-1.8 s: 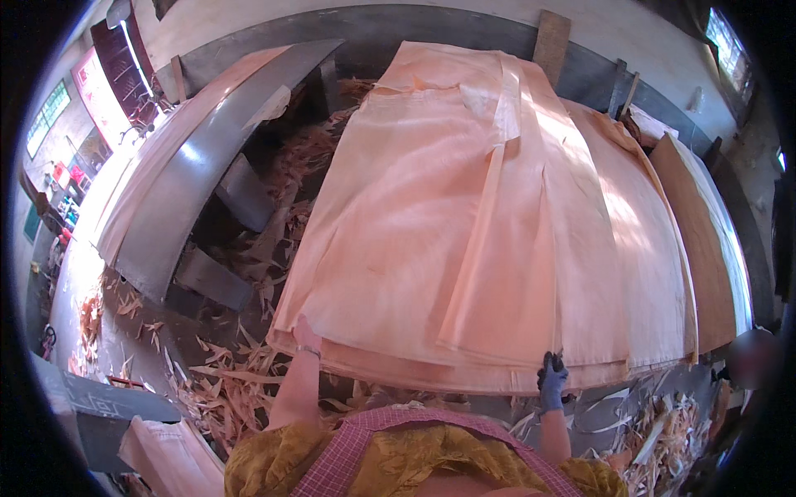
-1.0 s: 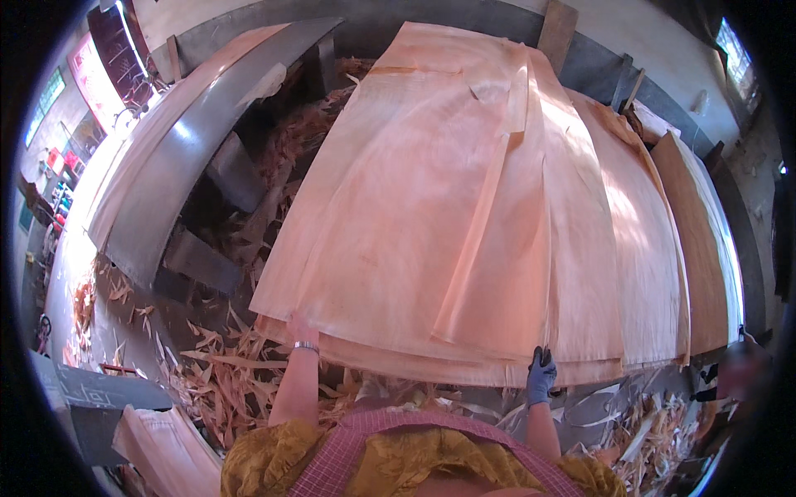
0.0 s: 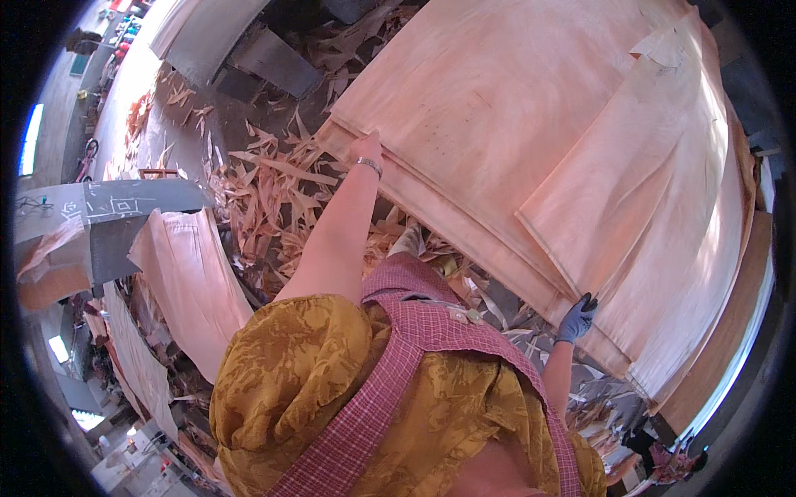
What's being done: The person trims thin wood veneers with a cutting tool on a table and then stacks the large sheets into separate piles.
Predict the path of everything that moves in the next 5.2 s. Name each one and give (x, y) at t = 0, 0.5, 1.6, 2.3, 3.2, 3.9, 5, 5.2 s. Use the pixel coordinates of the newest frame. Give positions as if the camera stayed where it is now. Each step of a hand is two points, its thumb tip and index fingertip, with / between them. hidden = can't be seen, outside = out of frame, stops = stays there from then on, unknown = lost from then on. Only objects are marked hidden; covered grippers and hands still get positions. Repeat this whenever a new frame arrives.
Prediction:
large pale veneer sheet: (529, 99) (531, 119) (572, 74) (603, 96) (619, 124) (611, 67) stops
long thin bamboo stick: (659, 199) (648, 212) (663, 187) (640, 203) (680, 256) (607, 116) (434, 6) outside
small dark cutting knife: (591, 303) (590, 303) (564, 319) (530, 332) (597, 368) (498, 343) (408, 172) (372, 124)
left hand: (376, 132)/(376, 138) (376, 140)/(376, 141) (467, 189)/(473, 168) (473, 196)/(467, 177) (459, 183)/(451, 168) (471, 186)/(478, 161) (270, 191)/(269, 185) (239, 168)/(239, 161)
right hand: (589, 292)/(594, 297) (586, 296)/(592, 298) (558, 312)/(557, 318) (529, 321)/(523, 325) (594, 361)/(592, 367) (491, 335)/(490, 343) (396, 160)/(394, 178) (362, 112)/(360, 132)

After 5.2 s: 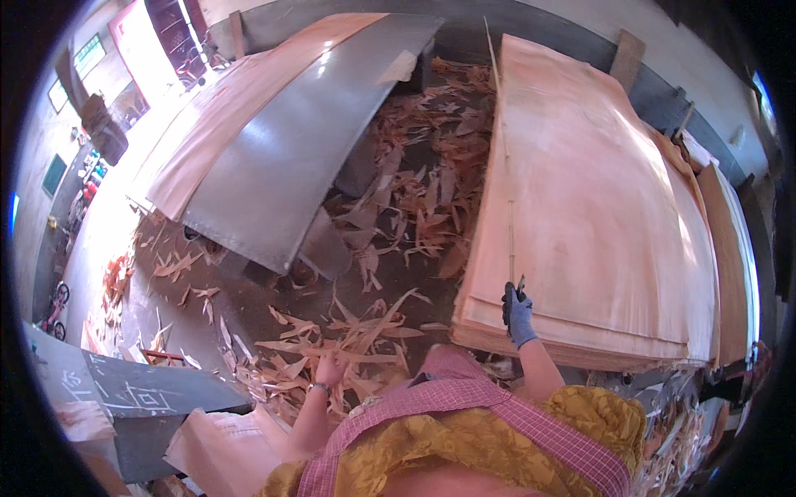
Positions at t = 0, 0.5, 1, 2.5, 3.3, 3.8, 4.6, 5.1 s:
long thin bamboo stick: (507, 162) (321, 109) (199, 134) hidden hidden hidden hidden hidden
small dark cutting knife: (520, 291) (351, 214) (214, 206) (170, 142) (152, 180) (168, 169) (259, 227) (324, 253)
large veneer sheet with a hole: (236, 106) (236, 106) (236, 106) (215, 138) (184, 134) (188, 133) (221, 131) (244, 133)
left hand: (347, 361)/(337, 354) (264, 274)/(262, 266) (190, 212)/(197, 223) (158, 202)/(162, 197) (144, 182)/(145, 185) (140, 194)/(150, 194) (171, 190)/(172, 192) (190, 199)/(193, 203)
right hand: (509, 284)/(508, 300) (341, 211)/(341, 222) (203, 209)/(216, 207) (167, 146)/(171, 145) (151, 180)/(153, 183) (173, 154)/(176, 153) (251, 220)/(266, 228) (315, 248)/(332, 250)

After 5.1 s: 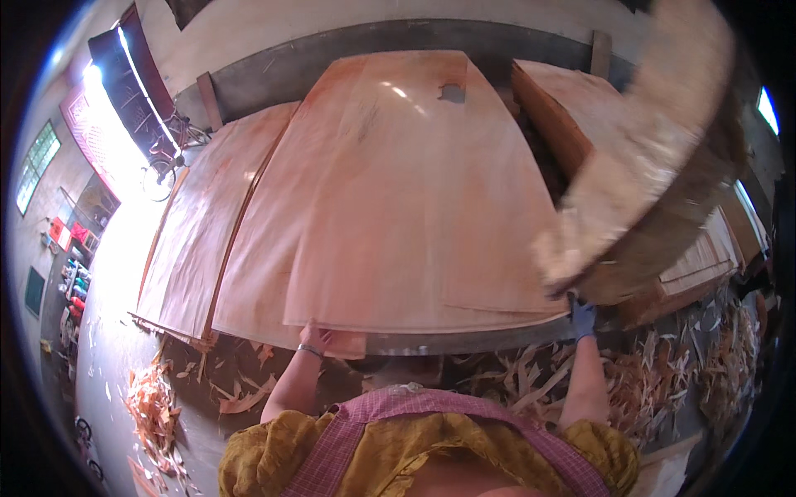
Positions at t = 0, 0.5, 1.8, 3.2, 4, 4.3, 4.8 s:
small dark cutting knife: (580, 301) (599, 298) (545, 340) outside (681, 418) (712, 268) (596, 108)
large veneer sheet with a hole: (417, 199) (452, 194) (456, 213) (478, 150) stops
small veneer sheet: hidden (741, 388) (741, 388) (741, 388) (747, 275) (690, 169) (555, 122)
left hand: (315, 318)/(322, 323) (467, 325)/(456, 306) (503, 287)/(500, 288) (645, 475)/(623, 476) (685, 236)/(684, 240) (597, 152)/(600, 156) (501, 77)/(493, 82)
right hand: (570, 301)/(581, 295) (591, 296)/(587, 297) (543, 347)/(538, 339) outside (675, 418)/(677, 418) (709, 273)/(710, 270) (599, 113)/(597, 110)

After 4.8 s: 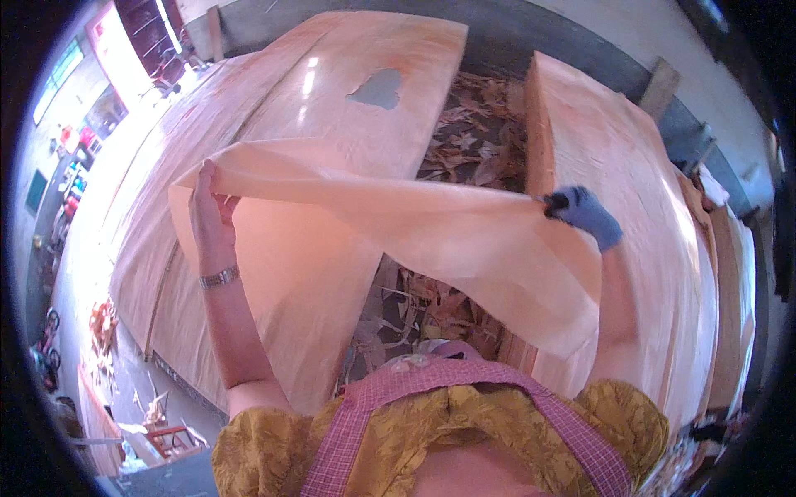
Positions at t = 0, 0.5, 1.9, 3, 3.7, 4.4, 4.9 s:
small dark cutting knife: (553, 200) (416, 45) (426, 83) (404, 87) (385, 139) (411, 67) (348, 134)
small veneer sheet: (386, 224) (352, 98) (377, 100) (388, 102) stops
left hand: (208, 163)/(217, 162) (218, 109)/(219, 110) (394, 122)/(398, 125) (409, 146)/(417, 153) (363, 145)/(351, 150) (365, 138)/(351, 150) (359, 127)/(337, 129)
right hand: (553, 214)/(555, 204) (420, 46)/(419, 45) (430, 82)/(417, 79) (408, 87)/(402, 86) (397, 134)/(390, 134) (413, 63)/(411, 67) (352, 132)/(349, 136)

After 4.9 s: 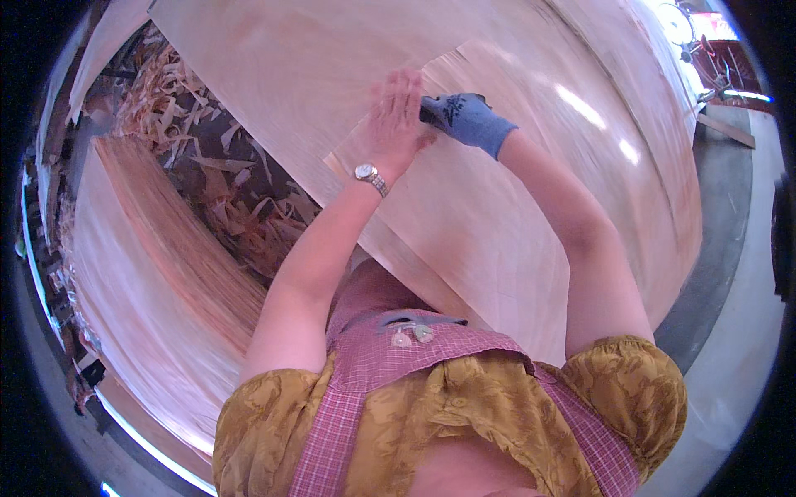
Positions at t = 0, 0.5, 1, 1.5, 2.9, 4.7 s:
small dark cutting knife: (429, 109) (535, 160) (525, 306) (536, 331) (485, 194) (474, 142)
small veneer sheet: (485, 211) (485, 211) (485, 211) (554, 261) (542, 40) outside
leaf-shaped veneer patch: hidden hidden (468, 198) (468, 198) (468, 208) (488, 204)
left hand: (432, 132)/(415, 78) (422, 131)/(443, 107) (391, 122)/(422, 97) (388, 120)/(415, 94) (429, 29)/(420, 32) (429, 74)/(443, 81)
right hand: (428, 116)/(427, 111) (541, 170)/(542, 161) (521, 316)/(529, 312) (537, 331)/(546, 325) (488, 203)/(499, 194) (463, 140)/(472, 144)

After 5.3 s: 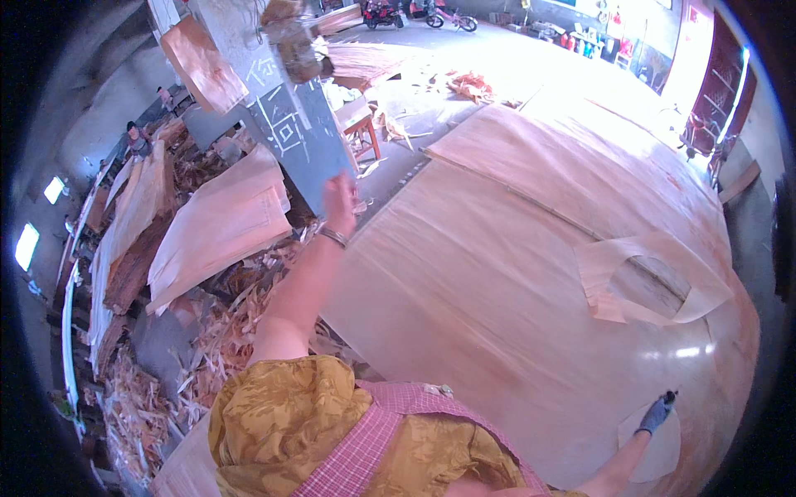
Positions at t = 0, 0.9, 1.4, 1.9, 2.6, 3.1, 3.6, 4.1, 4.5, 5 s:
small dark cutting knife: (670, 396) (315, 66) (326, 138) (475, 298) outside outside outside (671, 486) (669, 486) (677, 470)
white tape strip: (300, 106) (323, 134) (323, 173) (390, 316) outside outside outside outside (658, 496) (678, 463)
left hand: (351, 172)/(353, 176) (322, 164)/(334, 163) (316, 170)/(339, 175) (416, 201)/(451, 222) (626, 481)/(626, 472) (629, 488)/(649, 476) outside/(641, 488) (644, 490)/(661, 480) (662, 485)/(677, 476) (651, 461)/(668, 442)
right hand: (664, 397)/(672, 391) (301, 77)/(315, 85) (313, 140)/(318, 144) (441, 281)/(457, 268) outside outside outside (669, 485)/(665, 484) (665, 485)/(661, 488) (674, 471)/(672, 468)

